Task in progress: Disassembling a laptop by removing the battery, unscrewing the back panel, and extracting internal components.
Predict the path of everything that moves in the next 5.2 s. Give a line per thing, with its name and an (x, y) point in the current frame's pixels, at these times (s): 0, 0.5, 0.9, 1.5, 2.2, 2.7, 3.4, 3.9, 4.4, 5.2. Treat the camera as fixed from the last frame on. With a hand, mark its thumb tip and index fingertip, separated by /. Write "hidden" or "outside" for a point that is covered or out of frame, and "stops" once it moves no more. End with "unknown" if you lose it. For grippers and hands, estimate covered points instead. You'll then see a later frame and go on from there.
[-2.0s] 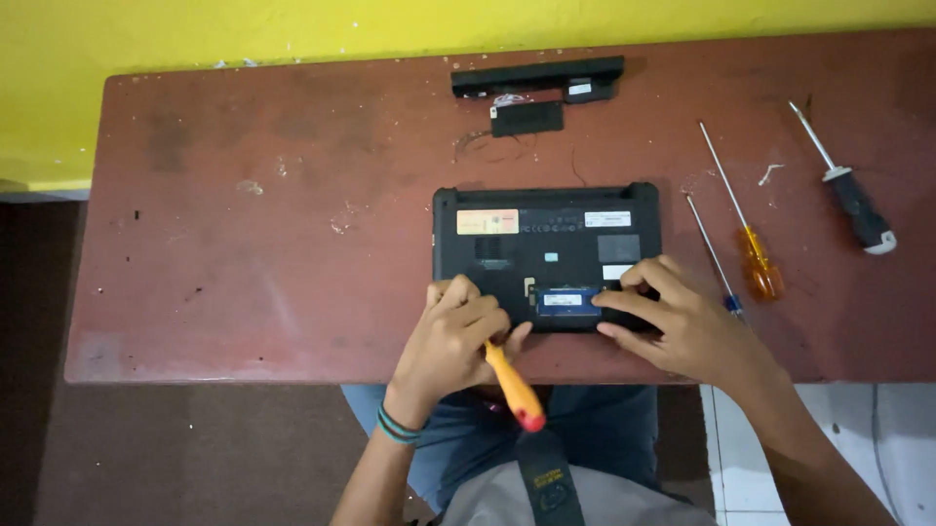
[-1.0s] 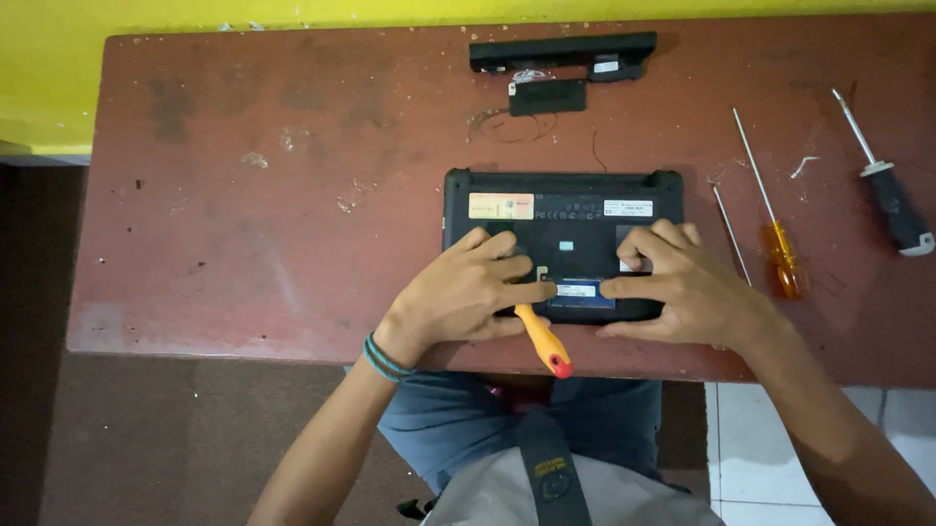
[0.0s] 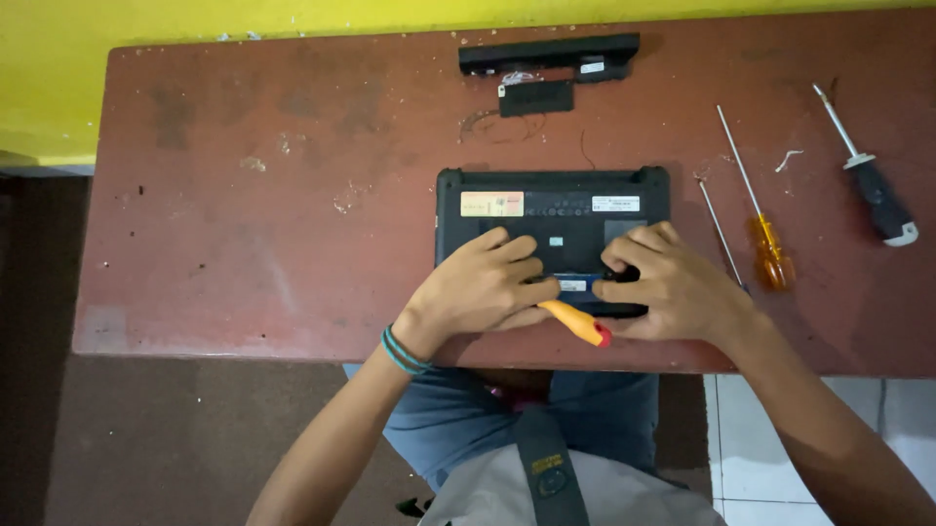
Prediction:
blue RAM module: (575, 289) (571, 287) (573, 287) (563, 240) (545, 113) (528, 91) stops
orange screwdriver with red cap: (567, 317) (564, 296) (563, 258) (529, 197) (317, 194) (340, 189) (363, 207) (433, 241) (667, 363) (746, 294)
left hand: (558, 308)/(541, 294) (556, 292)/(543, 279) (543, 276)/(548, 269) (522, 229)/(521, 231) (346, 209)/(352, 218) (361, 210)/(364, 222) (379, 218)/(376, 245) (426, 257)/(424, 248) (588, 390)/(596, 373) (589, 395)/(598, 388)
right hand: (596, 323)/(600, 297) (594, 299)/(600, 279) (606, 283)/(613, 271) (578, 261)/(576, 218) (560, 133)/(562, 97) (545, 110)/(542, 77) (548, 100)/(550, 71) (563, 194)/(548, 156) (701, 374)/(664, 356) (708, 298)/(784, 275)

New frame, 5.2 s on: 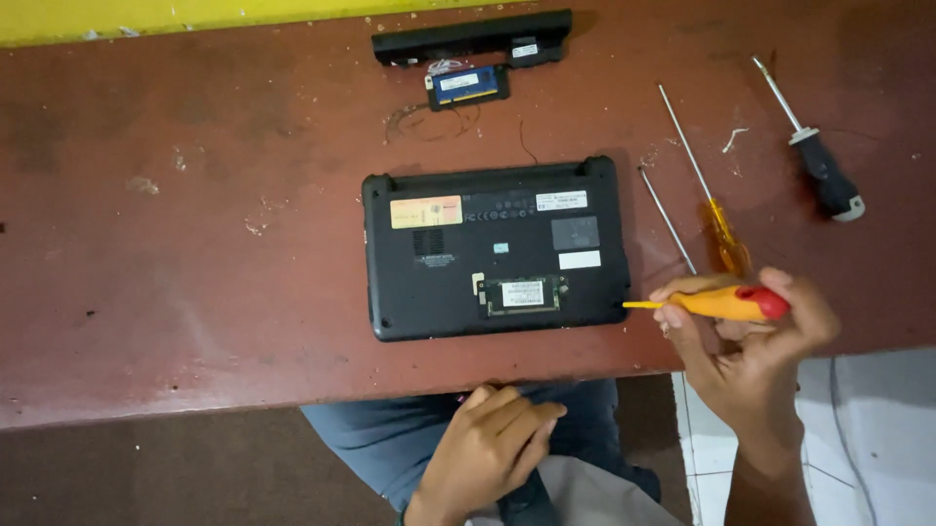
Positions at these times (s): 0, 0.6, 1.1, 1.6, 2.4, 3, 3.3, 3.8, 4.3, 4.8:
orange screwdriver with red cap: (708, 302) (661, 299) (679, 297) (673, 303) (657, 294) (668, 294) (674, 307) (684, 304) (682, 296) (669, 301)
left hand: (553, 420)/(562, 409) (622, 328)/(631, 274) (609, 303)/(636, 310) (629, 297)/(671, 291) (670, 334)/(634, 296) (641, 317)/(655, 307) (652, 319)/(637, 304) (646, 317)/(638, 308) (638, 321)/(652, 301) (636, 318)/(652, 301)
right hand: (669, 307)/(747, 282) (643, 323)/(654, 293) (687, 301)/(739, 278) (683, 354)/(684, 282) (629, 318)/(640, 275) (651, 317)/(689, 266) (631, 332)/(652, 282) (637, 318)/(648, 272) (657, 331)/(659, 272) (640, 343)/(647, 275)

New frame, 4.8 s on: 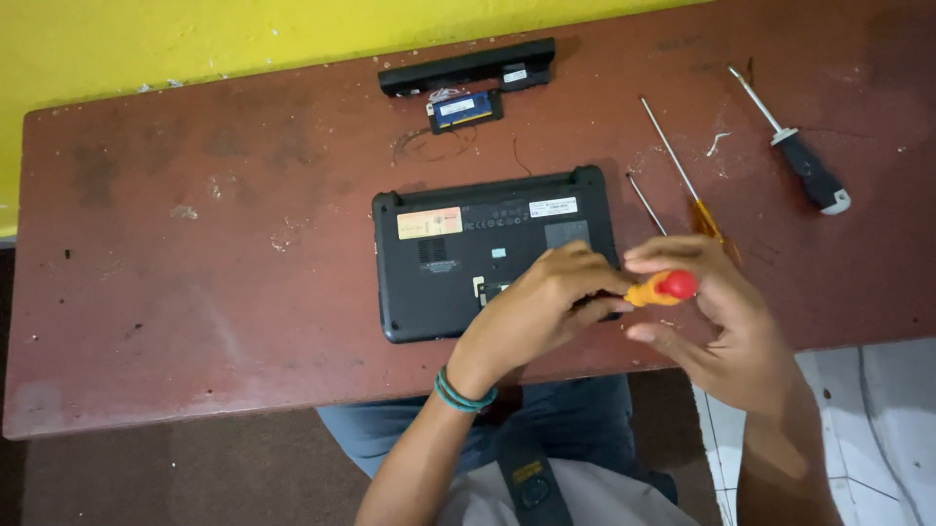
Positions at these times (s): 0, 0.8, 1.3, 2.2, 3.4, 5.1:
orange screwdriver with red cap: (654, 291) (646, 283) (657, 283) (690, 275) (581, 343) hidden
tiny black screw: hidden hidden hidden (625, 301) (534, 339) hidden
left hand: (627, 310)/(640, 293) (623, 319)/(646, 263) (632, 319)/(637, 299) (592, 324)/(608, 272) (530, 352)/(529, 335) (246, 132)/(236, 131)
right hand: (627, 330)/(629, 266) (633, 295)/(626, 270) (640, 301)/(638, 262) (673, 299)/(670, 252) (550, 351)/(550, 344) unknown

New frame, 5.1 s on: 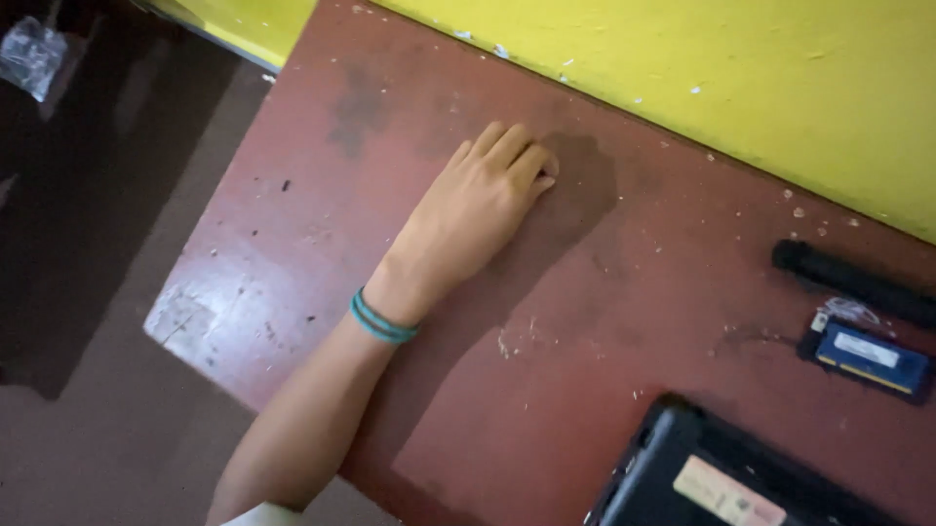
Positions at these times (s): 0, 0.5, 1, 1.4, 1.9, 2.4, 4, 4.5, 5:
left hand: (548, 186)/(536, 175) (542, 174)/(542, 175) (545, 297)/(559, 262) outside outside outside outside outside outside

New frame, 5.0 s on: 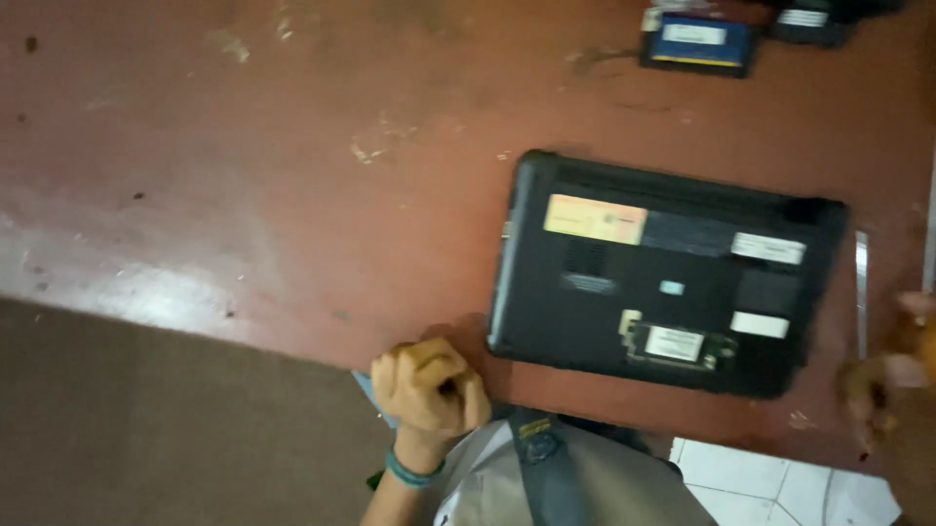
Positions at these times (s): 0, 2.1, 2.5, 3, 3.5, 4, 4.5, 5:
black netbook laptop: (663, 278) (663, 278) (663, 278) (663, 278) (663, 278) (663, 278) (663, 278) (621, 326)
orange screwdriver with red cap: (918, 358) (819, 346) (776, 323) (790, 339) (808, 359) (834, 387) (787, 390) (793, 397)
left hand: (446, 360)/(457, 370) (714, 406)/(701, 378) (687, 427)/(652, 424) (641, 389)/(662, 364) (681, 403)/(679, 406) (711, 462)/(704, 440) (609, 428)/(594, 367) (545, 437)/(471, 289)
right hand: (894, 348)/(894, 300) (816, 348)/(772, 309) (727, 330)/(744, 283) unknown

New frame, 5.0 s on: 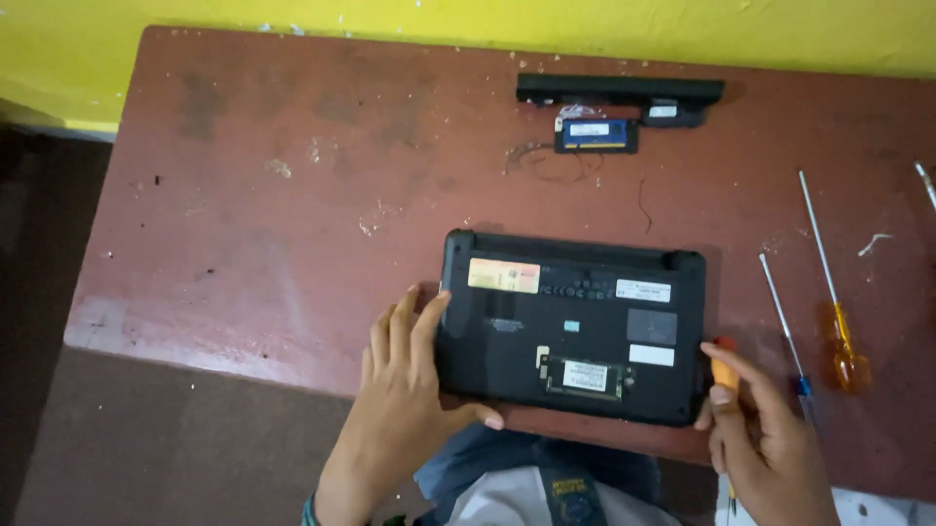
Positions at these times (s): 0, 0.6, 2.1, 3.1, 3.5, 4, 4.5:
black netbook laptop: (569, 327) (571, 325) (643, 383) (639, 368) (639, 370) stops
orange screwdriver with red cap: (725, 380) (736, 411) hidden (661, 355) (658, 366) (651, 385) (539, 426)
left hand: (509, 415)/(443, 297) (467, 411)/(440, 293) (540, 404)/(462, 330) (531, 396)/(461, 321) stops
right hand: (722, 395)/(706, 349) (688, 418)/(716, 370) unknown

